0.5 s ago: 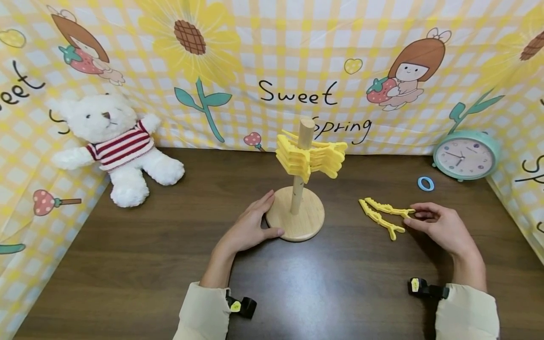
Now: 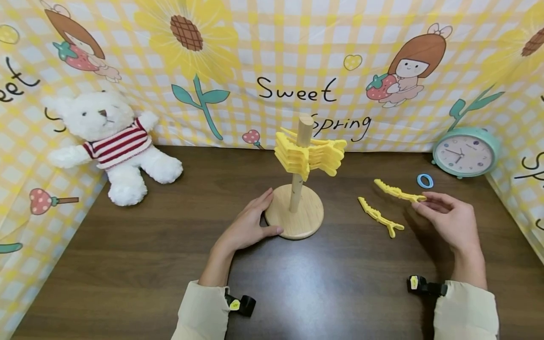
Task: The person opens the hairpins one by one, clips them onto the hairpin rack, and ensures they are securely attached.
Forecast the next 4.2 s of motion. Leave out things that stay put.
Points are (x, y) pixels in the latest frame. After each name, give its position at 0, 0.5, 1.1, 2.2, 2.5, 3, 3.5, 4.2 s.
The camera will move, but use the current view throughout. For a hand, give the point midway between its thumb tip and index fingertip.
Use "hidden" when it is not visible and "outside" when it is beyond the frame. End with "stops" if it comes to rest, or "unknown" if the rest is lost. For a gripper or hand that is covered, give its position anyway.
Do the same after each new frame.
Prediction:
yellow hairpin: (398, 193) (418, 157) (374, 147) (301, 144) (313, 138) stops
right hand: (405, 199) (424, 171) (399, 155) (327, 144) (329, 145) (329, 144) (337, 150) (369, 179)

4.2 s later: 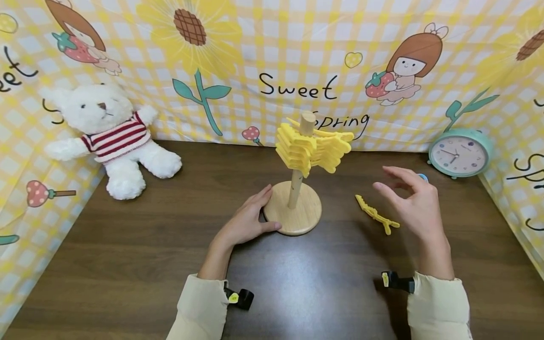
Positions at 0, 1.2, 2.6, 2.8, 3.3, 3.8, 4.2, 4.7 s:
yellow hairpin: (376, 214) (377, 214) (398, 159) (400, 155) (367, 141) (323, 134) (303, 134) (311, 128)
right hand: (367, 177) (373, 224) (415, 165) (420, 162) (394, 144) (348, 135) (331, 134) (330, 131)

